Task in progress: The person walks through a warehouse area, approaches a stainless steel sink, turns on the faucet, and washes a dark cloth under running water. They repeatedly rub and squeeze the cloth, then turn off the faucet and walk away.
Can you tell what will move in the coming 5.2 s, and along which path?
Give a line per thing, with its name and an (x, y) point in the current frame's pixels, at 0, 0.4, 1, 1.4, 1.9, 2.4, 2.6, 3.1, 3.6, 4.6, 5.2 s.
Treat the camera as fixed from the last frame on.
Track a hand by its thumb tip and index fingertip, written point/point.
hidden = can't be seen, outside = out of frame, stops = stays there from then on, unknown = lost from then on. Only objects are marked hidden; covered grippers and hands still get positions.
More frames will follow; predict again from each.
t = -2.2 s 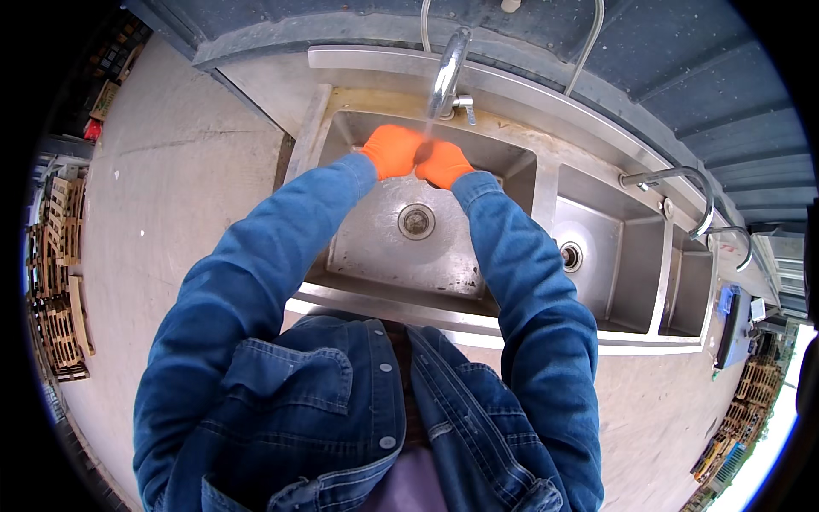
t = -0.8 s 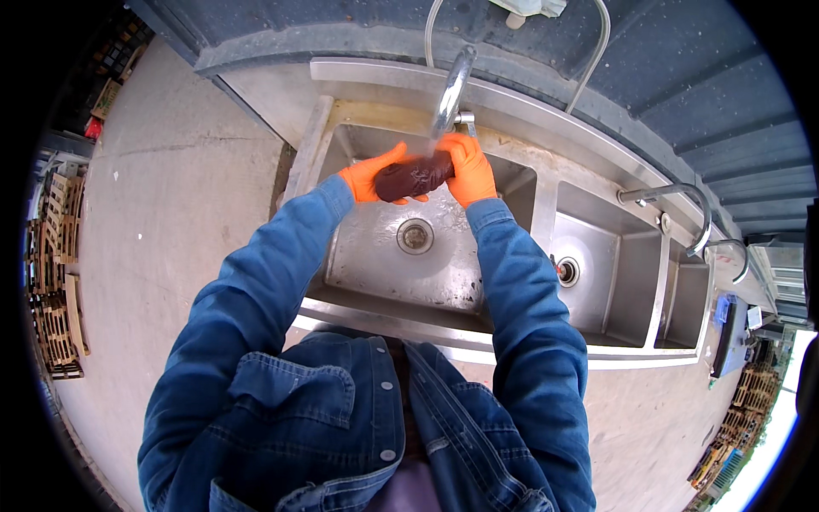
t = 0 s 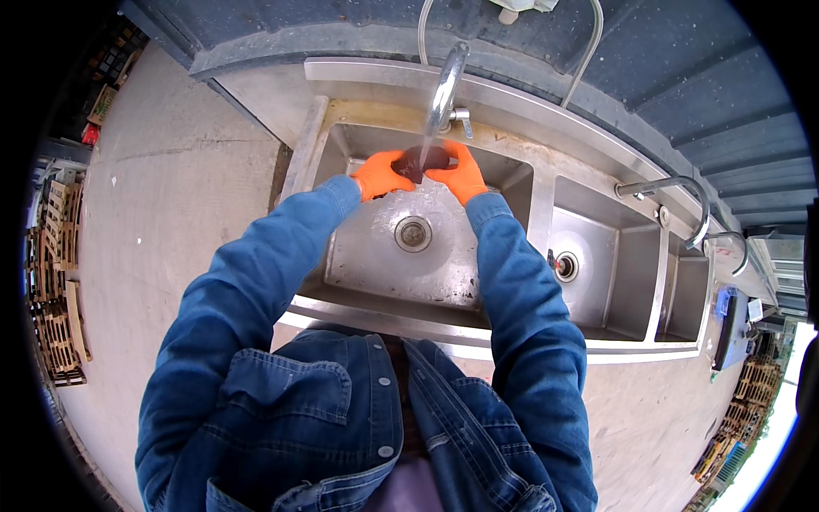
dark brown cloth: (420, 163) (411, 180) (421, 177) (417, 180) (413, 190) (415, 184) (409, 177) (402, 210) (421, 185) (423, 180) (415, 174)
left hand: (412, 183)/(414, 166) (419, 186)/(428, 192) (410, 181)/(417, 168) (407, 193)/(418, 167) (411, 179)/(415, 168) (412, 204)/(416, 161) (423, 195)/(415, 153) (424, 209)/(433, 197) (420, 196)/(427, 174) (423, 203)/(423, 184) (411, 198)/(418, 174)
right hand: (426, 177)/(438, 146) (440, 169)/(429, 139) (418, 190)/(426, 173) (419, 197)/(421, 173) (431, 173)/(431, 160) (419, 178)/(421, 158) (421, 164)/(429, 150) (437, 185)/(414, 164) (425, 189)/(430, 179) (448, 179)/(444, 164) (433, 183)/(443, 149)

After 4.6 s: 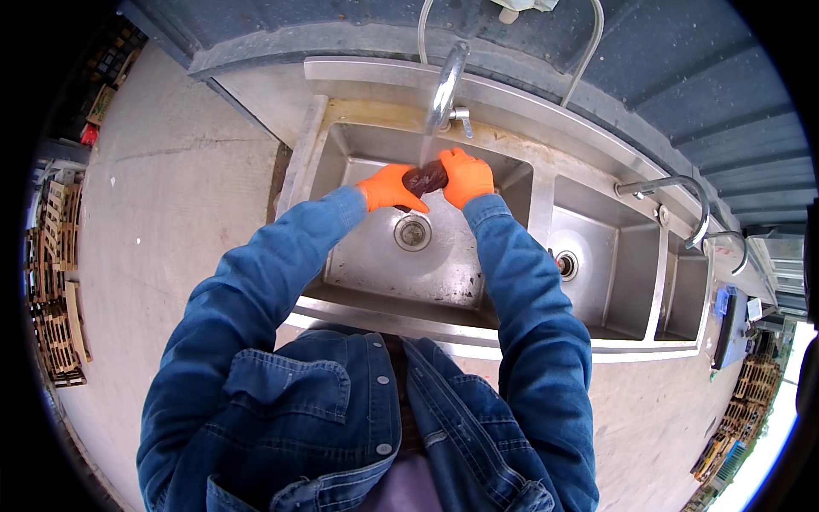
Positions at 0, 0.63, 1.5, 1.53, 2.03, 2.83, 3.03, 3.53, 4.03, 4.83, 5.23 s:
dark brown cloth: (424, 179) (416, 173) (420, 185) (419, 185) (423, 179) (415, 189) (422, 183) (410, 189) (416, 181) (423, 188) (421, 179)
left hand: (424, 203)/(424, 184) (412, 197)/(419, 174) (409, 204)/(421, 182) (406, 201)/(420, 179) (408, 173)/(421, 161) (410, 185)/(418, 188) (394, 162)/(400, 167) (410, 153)/(415, 159) (399, 149)/(400, 149) (402, 160)/(400, 161) (403, 185)/(402, 161)
right hand: (449, 179)/(445, 164) (434, 183)/(444, 149) (432, 193)/(431, 178) (428, 194)/(430, 182) (410, 207)/(415, 195) (433, 178)/(431, 176) (446, 186)/(443, 178) (426, 184)/(424, 166) (433, 194)/(438, 182) (441, 158)/(435, 160) (467, 152)/(458, 154)

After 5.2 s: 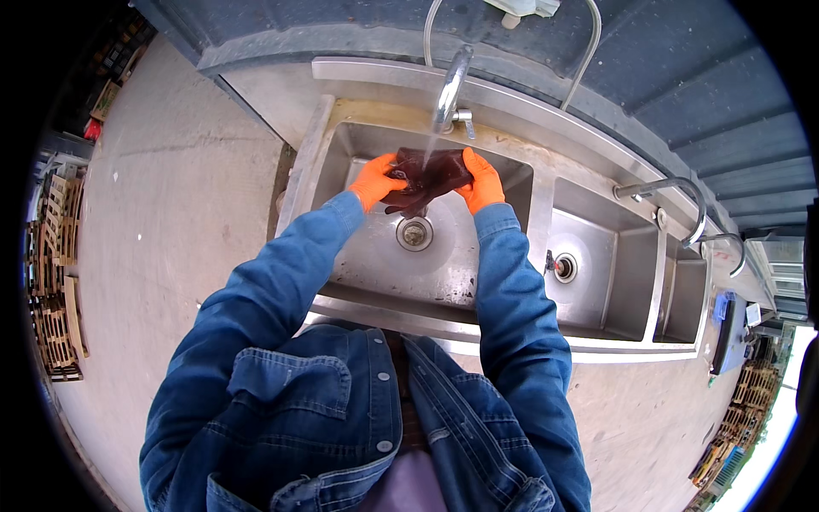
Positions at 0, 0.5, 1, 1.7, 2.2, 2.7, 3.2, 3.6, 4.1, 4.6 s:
dark brown cloth: (425, 177) (427, 188) (409, 189) (407, 156) (403, 169) (412, 171) (423, 168) (413, 167) (411, 168) (418, 164)
left hand: (407, 183)/(406, 159) (366, 155)/(370, 157) (413, 145)/(423, 155) (395, 122)/(407, 124) (367, 159)/(367, 167) (406, 150)/(417, 164) (414, 143)/(427, 144) (395, 144)/(403, 148) (396, 143)/(422, 157) (408, 154)/(420, 157)
right hand: (470, 152)/(460, 153) (502, 163)/(496, 163) (406, 173)/(404, 163) (410, 193)/(415, 191) (428, 174)/(432, 168) (396, 181)/(404, 177) (443, 166)/(428, 178) (432, 159)/(434, 158) (397, 177)/(411, 167) (413, 152)/(418, 159)

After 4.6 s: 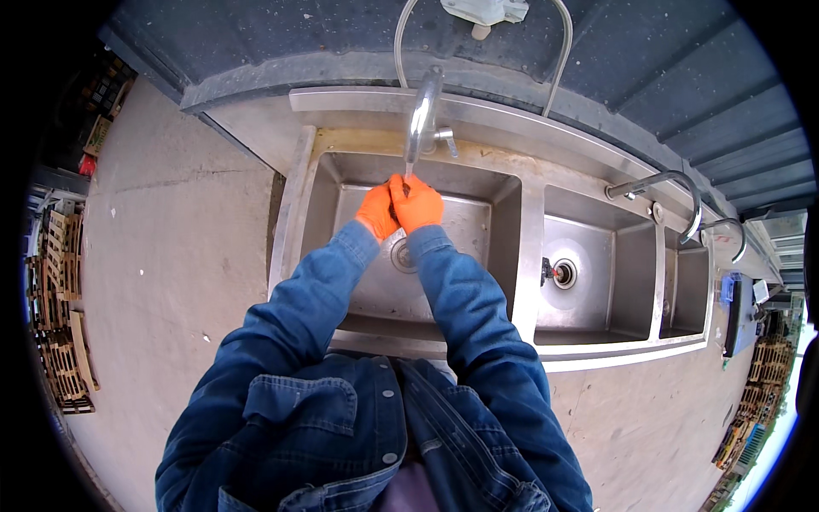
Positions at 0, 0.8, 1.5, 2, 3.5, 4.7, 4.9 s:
dark brown cloth: (403, 189) (402, 194) (404, 194) (407, 210) (398, 219) (404, 213) (401, 221)
left hand: (394, 180)/(405, 182) (384, 170)/(405, 181) (394, 176)/(403, 174) (397, 183)/(402, 175) (389, 180)/(405, 189) (383, 187)/(382, 177) (371, 195)/(376, 194)
right hand: (396, 178)/(403, 184) (398, 203)/(405, 186) (410, 193)/(417, 196) (411, 199)/(419, 191) (394, 197)/(395, 194) (436, 192)/(436, 180) (431, 191)/(428, 177)

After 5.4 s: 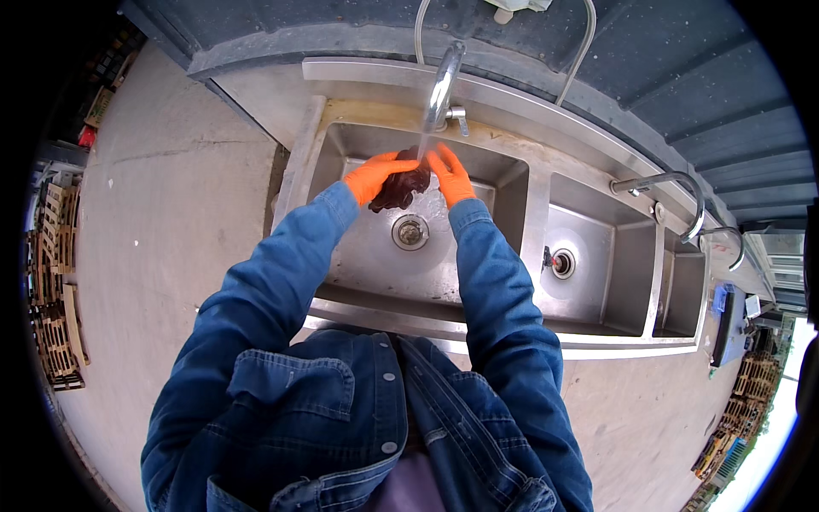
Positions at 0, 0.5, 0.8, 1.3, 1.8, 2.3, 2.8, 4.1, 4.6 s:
dark brown cloth: (403, 182) (409, 180) (412, 177) (415, 192) (423, 170) (422, 176) (426, 170) (416, 170) (409, 163)
left hand: (414, 162)/(420, 165) (399, 173)/(405, 187) (404, 162)/(424, 173) (404, 167)/(413, 171) (390, 155)/(396, 163) (412, 161)/(422, 168) (424, 202)/(416, 176) (411, 182)/(416, 159) (395, 154)/(412, 163)
right hand: (432, 157)/(438, 148) (410, 166)/(410, 163) (396, 178)/(400, 182) (432, 171)/(424, 177) (477, 155)/(461, 153) (447, 148)/(434, 144) (427, 156)/(439, 152) (421, 178)/(418, 150) (423, 179)/(458, 138)

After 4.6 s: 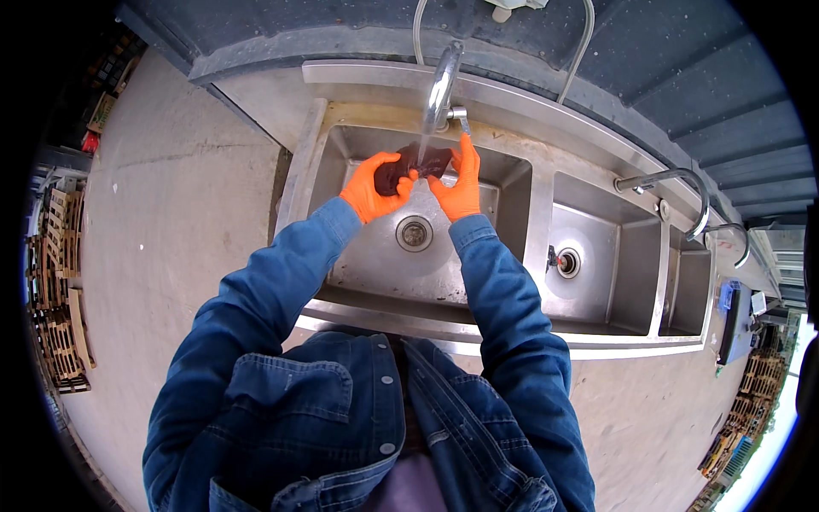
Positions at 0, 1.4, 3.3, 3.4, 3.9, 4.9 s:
dark brown cloth: (412, 164) (428, 165) (422, 172) (416, 173) (419, 180) (424, 167)
left hand: (397, 156)/(414, 164) (420, 177)/(422, 149) (418, 163)/(420, 154) (397, 137)/(411, 154) (418, 204)/(422, 193) (416, 188)/(416, 169)
right hand: (426, 180)/(460, 139) (427, 180)/(433, 147) (438, 171)/(437, 156) (438, 172)/(434, 154) (437, 177)/(424, 159) (432, 161)/(436, 155)

